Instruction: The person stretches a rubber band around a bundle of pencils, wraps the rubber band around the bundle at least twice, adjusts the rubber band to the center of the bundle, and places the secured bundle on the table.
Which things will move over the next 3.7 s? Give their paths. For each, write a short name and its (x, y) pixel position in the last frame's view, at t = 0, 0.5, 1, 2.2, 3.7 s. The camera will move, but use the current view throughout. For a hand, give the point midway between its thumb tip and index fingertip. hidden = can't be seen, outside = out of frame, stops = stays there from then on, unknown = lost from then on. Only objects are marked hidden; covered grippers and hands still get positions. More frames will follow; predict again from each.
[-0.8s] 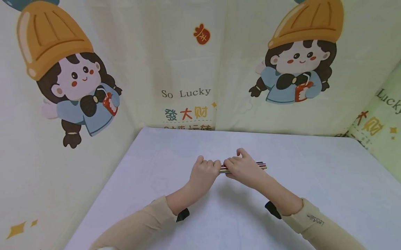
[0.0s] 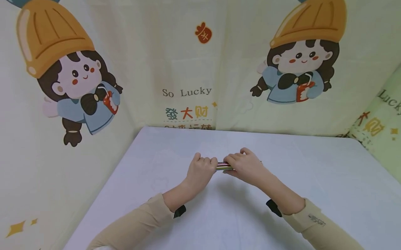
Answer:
right hand: (229, 168) (230, 169) (224, 167) (241, 159) unknown

